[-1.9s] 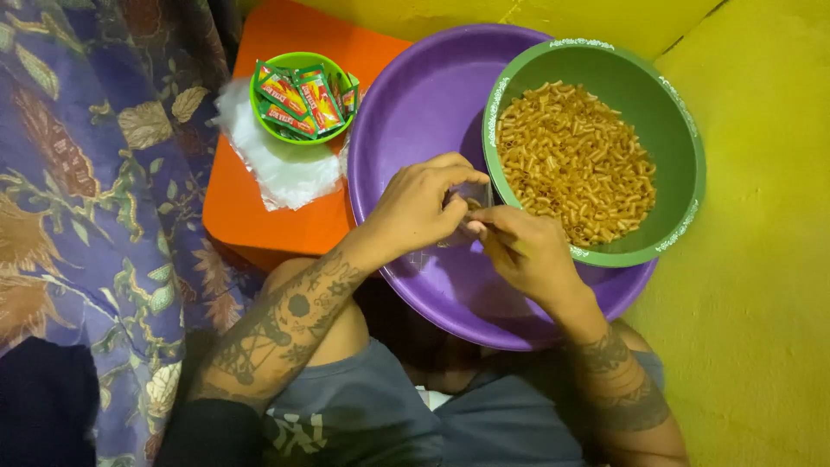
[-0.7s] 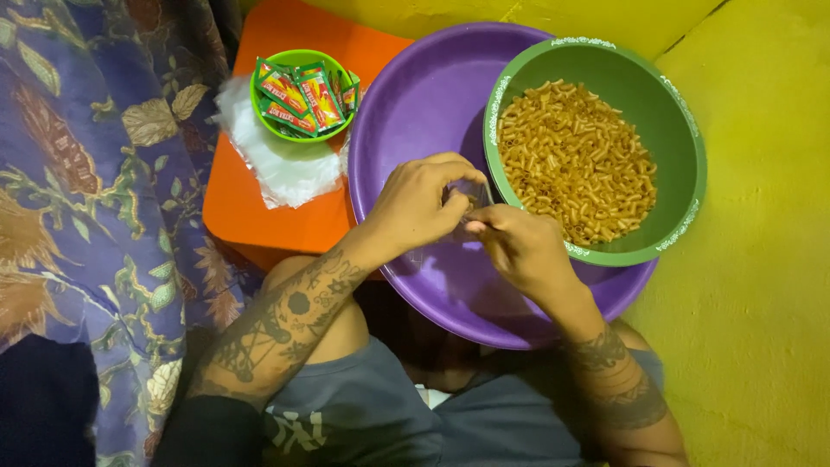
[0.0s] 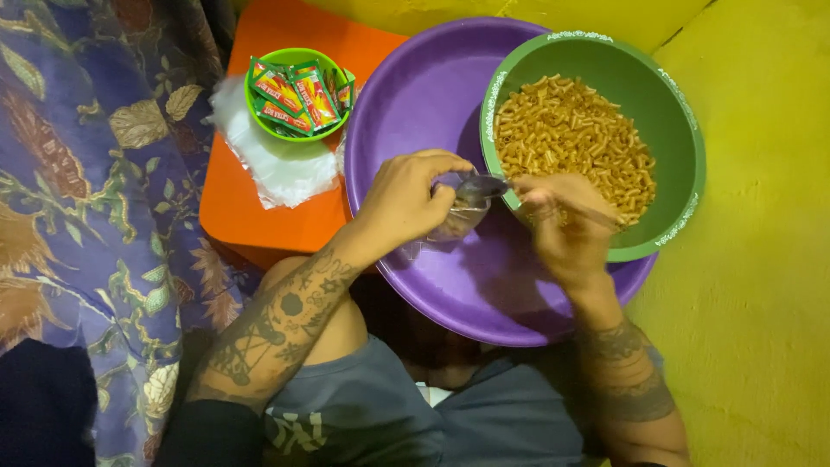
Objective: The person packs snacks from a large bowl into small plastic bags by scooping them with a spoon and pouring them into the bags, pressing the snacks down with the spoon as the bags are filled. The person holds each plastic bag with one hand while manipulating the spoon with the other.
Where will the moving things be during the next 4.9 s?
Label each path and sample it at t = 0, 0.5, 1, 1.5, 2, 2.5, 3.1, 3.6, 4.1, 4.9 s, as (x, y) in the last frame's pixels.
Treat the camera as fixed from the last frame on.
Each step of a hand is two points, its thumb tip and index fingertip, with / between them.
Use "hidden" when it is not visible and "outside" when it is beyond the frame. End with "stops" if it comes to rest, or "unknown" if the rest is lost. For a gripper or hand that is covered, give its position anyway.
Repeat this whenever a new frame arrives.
small clear plastic snack bag: (455, 215) (459, 203) (461, 202) (464, 200) (471, 205) (462, 200) (461, 203) (458, 213) (451, 211) (460, 198)
metal spoon: (532, 195) (659, 172) (681, 153) (657, 153) (563, 176) (497, 213) (500, 213) (498, 212) (484, 214) (481, 215)
left hand: (437, 191)/(467, 171) (436, 188)/(463, 164) (437, 188)/(467, 164) (443, 190)/(477, 166) (455, 197)/(481, 165) (445, 196)/(475, 168) (445, 196)/(470, 173) (444, 195)/(465, 191) (435, 185)/(457, 196) (437, 194)/(475, 163)
right hand: (522, 187)/(515, 184) (645, 170)/(651, 191) (682, 141)/(662, 154) (668, 144)/(644, 155) (554, 164)/(536, 179) (491, 209)/(483, 202) (488, 213)/(483, 210) (491, 212)/(485, 209) (471, 216)/(472, 210) (469, 215)/(466, 207)

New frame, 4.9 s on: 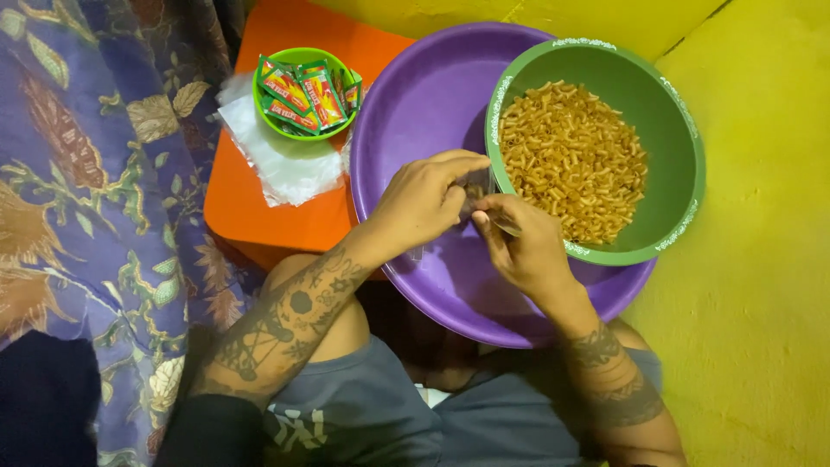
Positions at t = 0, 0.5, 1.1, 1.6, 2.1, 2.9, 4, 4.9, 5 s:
metal spoon: (490, 214) (497, 218) (492, 215) (493, 217) (508, 213) (683, 157) (662, 158) (498, 223) (494, 223)
left hand: (447, 192)/(486, 163) (446, 187)/(479, 170) (451, 200)/(484, 166) (447, 201)/(480, 167) (449, 197)/(482, 166) (445, 185)/(476, 148) (454, 196)/(486, 166) (454, 204)/(487, 174) (450, 202)/(485, 174)
right hand: (478, 213)/(475, 206) (483, 216)/(479, 206) (477, 217)/(476, 204) (478, 219)/(476, 209) (493, 209)/(492, 204) (689, 161)/(691, 157) (697, 141)/(669, 152) (480, 221)/(472, 208) (476, 224)/(470, 207)

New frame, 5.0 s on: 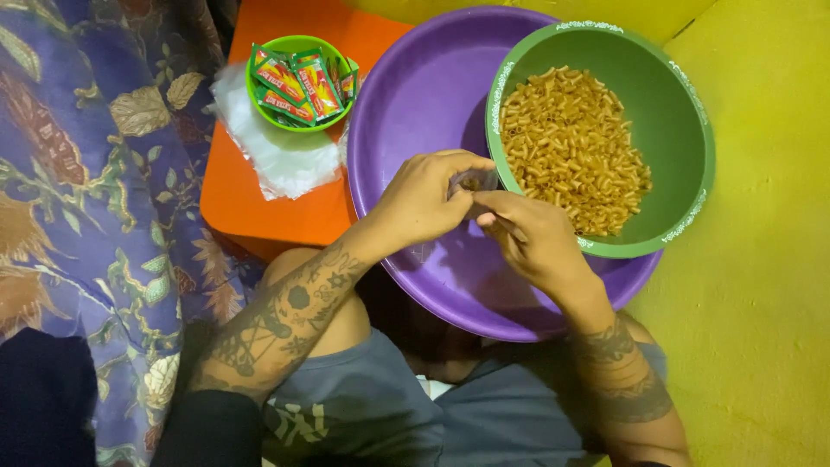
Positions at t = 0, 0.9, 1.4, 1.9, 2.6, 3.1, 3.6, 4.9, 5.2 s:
left hand: (454, 196)/(489, 167) (458, 199)/(489, 175) (457, 194)/(490, 170) (458, 192)/(490, 169) (457, 185)/(474, 177) (454, 184)/(475, 176) (453, 190)/(478, 168) stops

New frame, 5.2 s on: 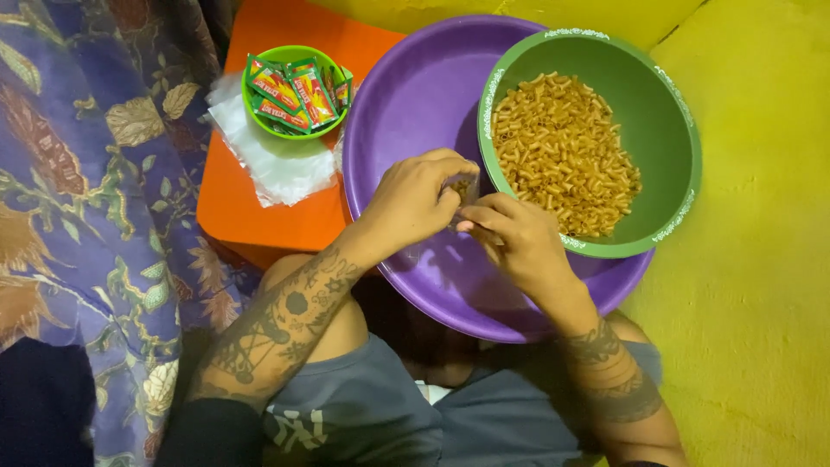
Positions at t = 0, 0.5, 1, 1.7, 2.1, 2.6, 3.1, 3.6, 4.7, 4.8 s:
metal spoon: (479, 226) (479, 227) (487, 219) (485, 225) (488, 224) (477, 229) (488, 230) (488, 225) (499, 225) (481, 219)
right hand: (464, 222)/(461, 216) (468, 225)/(463, 214) (477, 219)/(471, 205) (471, 224)/(463, 209) (475, 217)/(468, 208) (469, 226)/(460, 215) (469, 224)/(460, 212) (473, 220)/(464, 211) (482, 227)/(472, 208) (464, 222)/(462, 207)

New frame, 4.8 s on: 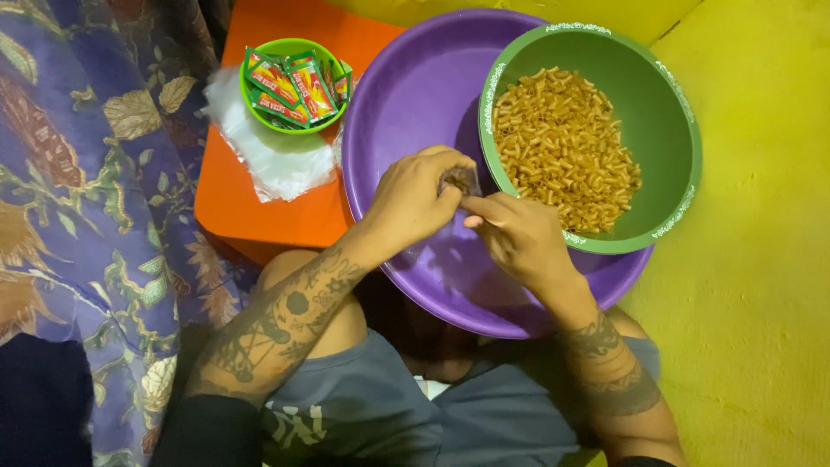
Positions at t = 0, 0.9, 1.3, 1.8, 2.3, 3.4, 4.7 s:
small clear plastic snack bag: (458, 185) (466, 196) (459, 196) (415, 137) (416, 147) (448, 176) (469, 203)
metal spoon: (482, 217) (487, 216) (578, 171) (684, 153) (641, 162) (668, 157) (519, 194)
left hand: (444, 192)/(470, 169) (451, 202)/(477, 183) (439, 188)/(470, 158) (403, 137)/(412, 99) (409, 142)/(420, 105) (439, 168)/(462, 142) (457, 210)/(487, 178)
right hand: (466, 219)/(464, 204) (475, 217)/(470, 203) (607, 185)/(576, 155) (689, 147)/(690, 146) (628, 159)/(626, 188) (681, 140)/(657, 157) (513, 180)/(501, 191)

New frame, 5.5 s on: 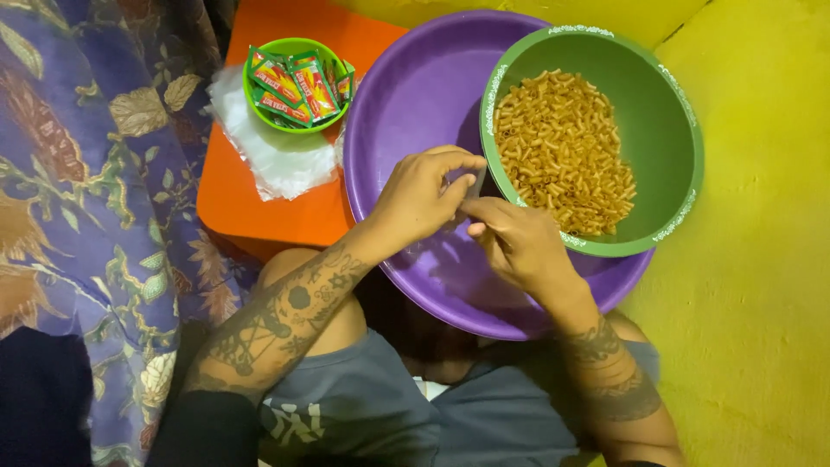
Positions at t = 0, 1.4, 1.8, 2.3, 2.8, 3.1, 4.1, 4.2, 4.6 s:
small clear plastic snack bag: (466, 192) (470, 204) (470, 203) (462, 209) (470, 198) (467, 212) (460, 187) stops
metal spoon: (485, 222) (487, 218) (486, 216) (478, 174) (481, 166) (486, 189) (667, 152) (651, 154) (673, 152)
left hand: (462, 181)/(482, 166) (454, 200)/(487, 185) (455, 202)/(485, 188) (460, 188)/(472, 182) (466, 194)/(478, 177) (461, 204)/(481, 192) (448, 179)/(472, 152) stops
right hand: (472, 229)/(463, 210) (473, 217)/(474, 211) (474, 215)/(474, 212) (531, 313)/(534, 268) (639, 240)/(639, 226) (485, 194)/(477, 178) (670, 148)/(668, 159) (657, 148)/(650, 155) (701, 141)/(681, 145)

